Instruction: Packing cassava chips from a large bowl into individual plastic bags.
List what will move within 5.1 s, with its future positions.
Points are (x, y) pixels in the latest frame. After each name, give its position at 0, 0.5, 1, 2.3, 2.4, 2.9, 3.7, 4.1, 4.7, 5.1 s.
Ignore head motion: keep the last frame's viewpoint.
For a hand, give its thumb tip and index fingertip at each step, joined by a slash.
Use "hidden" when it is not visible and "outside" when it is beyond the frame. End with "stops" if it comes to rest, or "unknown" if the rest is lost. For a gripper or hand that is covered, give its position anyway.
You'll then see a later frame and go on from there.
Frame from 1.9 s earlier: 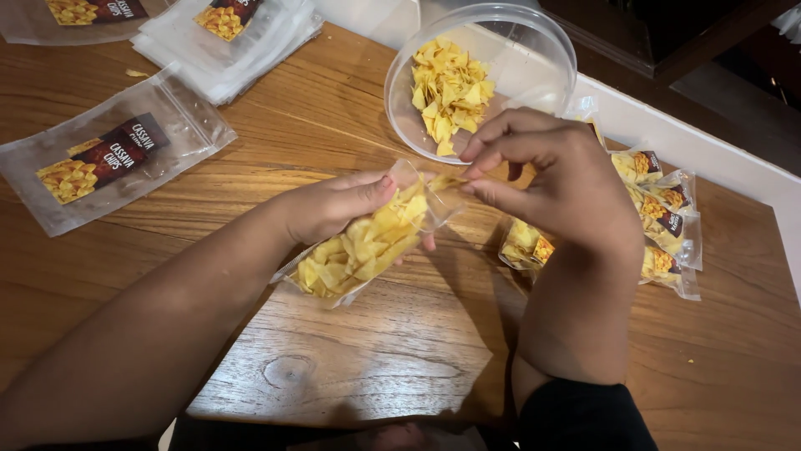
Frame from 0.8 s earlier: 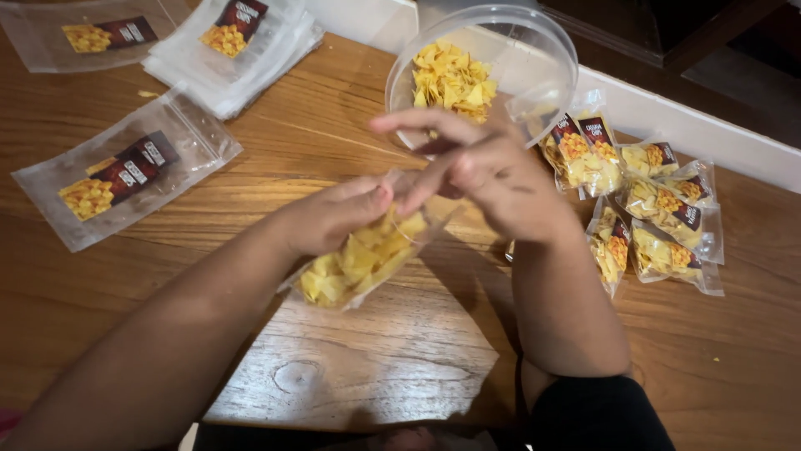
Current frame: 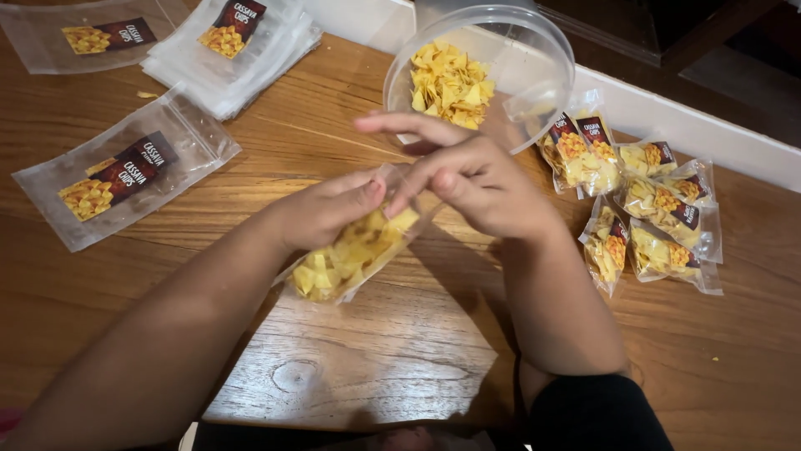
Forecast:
clear bag filled with cassava chips: (354, 247) (355, 241) (347, 250) (370, 290) (371, 296) (371, 297) (384, 216) (378, 213) (384, 212) (374, 173)
handful of yellow cassava chips: hidden hidden hidden hidden hidden (443, 113) (503, 90) (442, 156) (419, 180) (392, 152)
left hand: (383, 187)/(425, 177) (379, 173)/(425, 175) (387, 172)/(435, 172) (413, 266)/(429, 241) (413, 269)/(428, 241) (415, 266)/(432, 237) (404, 209)/(424, 156) (406, 219)/(423, 149) (404, 220)/(413, 147) (402, 198)/(393, 125)
right hand: (431, 183)/(393, 207) (440, 182)/(381, 186) (407, 201)/(409, 237) (463, 129)/(463, 100) (455, 141)/(450, 85) (440, 126)/(440, 110) (505, 90)/(503, 90) (436, 174)/(434, 157) (447, 169)/(443, 154) (413, 178)/(409, 146)

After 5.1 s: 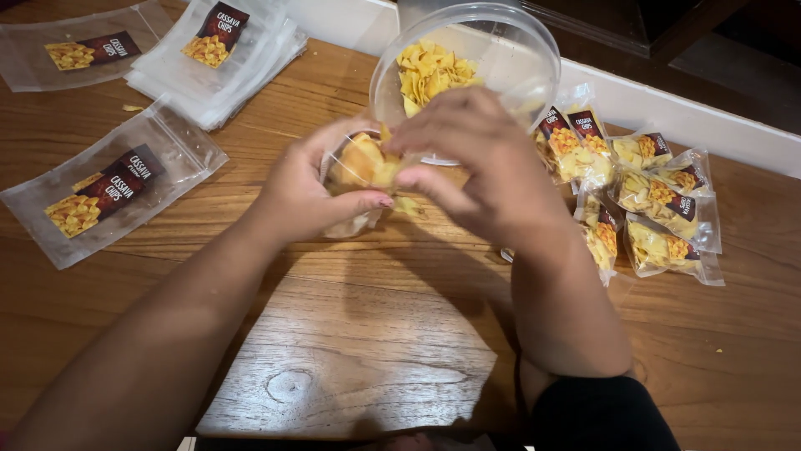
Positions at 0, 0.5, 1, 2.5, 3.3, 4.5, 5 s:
clear bag filled with cassava chips: (359, 178) (365, 178) (378, 194) (388, 192) (390, 202) (372, 185) (368, 208)
left hand: (389, 202)/(377, 128) (399, 213)/(395, 135) (401, 225)/(398, 144) (414, 237)/(409, 148) (413, 230)/(423, 168) (397, 206)/(389, 137) (384, 183)/(384, 157)
right hand: (395, 182)/(390, 150) (393, 201)/(380, 156) (376, 237)/(357, 182) (395, 168)/(398, 154) (385, 228)/(411, 206) (470, 127)/(456, 142) (455, 139)/(449, 73)

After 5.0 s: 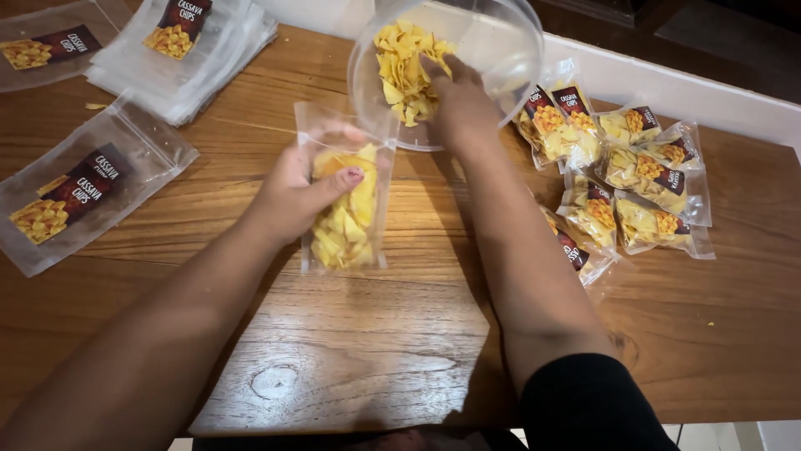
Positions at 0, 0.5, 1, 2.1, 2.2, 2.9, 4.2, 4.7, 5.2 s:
clear bag filled with cassava chips: (345, 200) (350, 209) (349, 213) (346, 232) (346, 227) (360, 205) (346, 180) (351, 188) (350, 188)
handful of yellow cassava chips: hidden (419, 90) (443, 56) (397, 176) (397, 177) (393, 175) hidden hidden hidden
left hand: (360, 174)/(359, 147) (367, 178)/(370, 155) (372, 184)/(369, 164) (398, 243)/(388, 163) (398, 241)/(377, 146) (394, 241)/(388, 167) (385, 208)/(371, 139) (385, 214)/(376, 144) (391, 218)/(372, 139)
right hand: (436, 125)/(426, 56) (422, 94)/(428, 103) (442, 59)/(449, 41) (387, 201)/(376, 170) (392, 199)/(388, 166) (402, 166)/(405, 156) (356, 219)/(350, 169) (365, 224)/(340, 180) (376, 189)/(360, 163)

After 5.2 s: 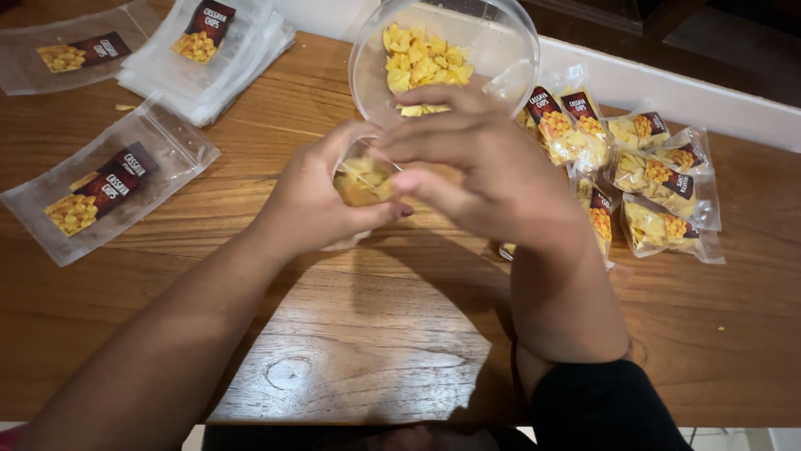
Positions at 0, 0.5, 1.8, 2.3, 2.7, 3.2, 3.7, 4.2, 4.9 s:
clear bag filled with cassava chips: (365, 183) (375, 189) (359, 181) (357, 150) (348, 151) (367, 177) (377, 180) stops
left hand: (404, 213)/(388, 136) (413, 235)/(407, 165) (389, 189)/(383, 154) (369, 147)/(305, 95) (361, 160)/(354, 98) (401, 203)/(390, 132) (397, 200)/(385, 151) (410, 210)/(401, 144) (406, 206)/(397, 149)
right hand: (394, 181)/(379, 157) (386, 225)/(393, 233) (381, 180)/(386, 132) (388, 152)/(379, 120) (391, 122)/(423, 133) (374, 201)/(358, 163) (366, 205)/(359, 162) (368, 234)/(365, 180) (380, 229)/(388, 192)

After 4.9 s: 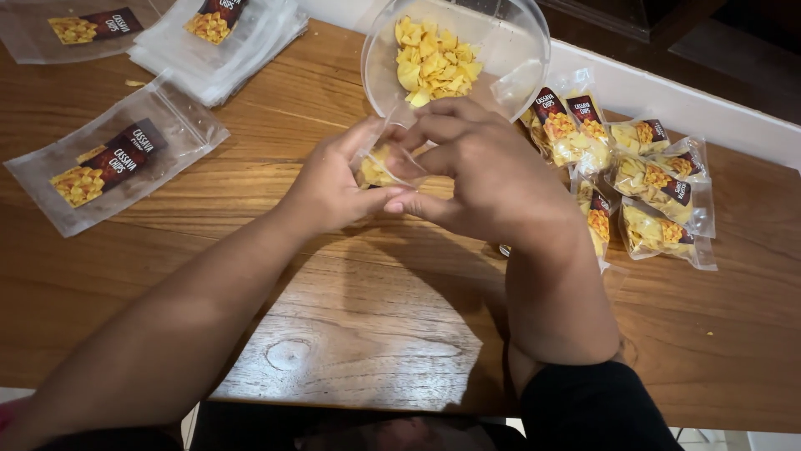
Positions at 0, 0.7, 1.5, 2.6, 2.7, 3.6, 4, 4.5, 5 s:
clear bag filled with cassava chips: (386, 167) (358, 160) (353, 159) (357, 151) stops
left hand: (411, 194)/(405, 137) (379, 140)/(377, 115) (354, 109)/(370, 106) (358, 108)/(372, 100) (359, 108)/(365, 102) (346, 105)/(353, 105) (359, 112)/(362, 110) (358, 110)/(359, 104) (354, 109)/(354, 102)
right hand: (387, 214)/(396, 178) (396, 144)/(397, 94) (377, 126)/(389, 114) (368, 124)/(378, 111) (370, 122)/(378, 112) (367, 120)/(371, 105) (368, 119)/(374, 118) (376, 117)/(383, 117) (390, 111)/(396, 102)

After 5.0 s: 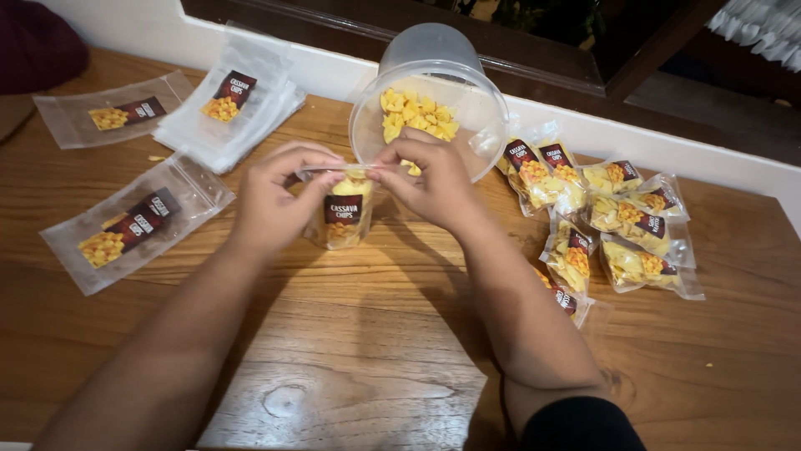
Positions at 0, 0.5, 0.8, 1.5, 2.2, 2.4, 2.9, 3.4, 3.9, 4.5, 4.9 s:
clear bag filled with cassava chips: (344, 207) (364, 134) (680, 77) (604, 163) stops
empty clear labeled zip bag: (229, 98) (229, 98) (229, 98) (227, 113) (396, 162) (389, 147) (309, 181) (292, 180) (295, 182) (285, 179) (293, 182)
left hand: (340, 175)/(340, 169) (239, 124)/(211, 63) (242, 173)/(216, 132) (229, 155)/(238, 150) (346, 198)/(343, 203) (358, 226)/(355, 172) (338, 190)/(331, 191) (333, 188)/(341, 187) (339, 195)/(340, 203) (326, 189)/(327, 202) (332, 193)/(323, 213)
right hand: (372, 174)/(376, 167) (353, 205)/(396, 170) (660, 69)/(777, 51) (649, 118)/(737, 55) (454, 131)/(461, 82) (435, 134)/(442, 76) (347, 198)/(317, 167) (340, 210)/(328, 175) (350, 198)/(338, 165) (329, 200)/(334, 205) (362, 178)/(375, 194)

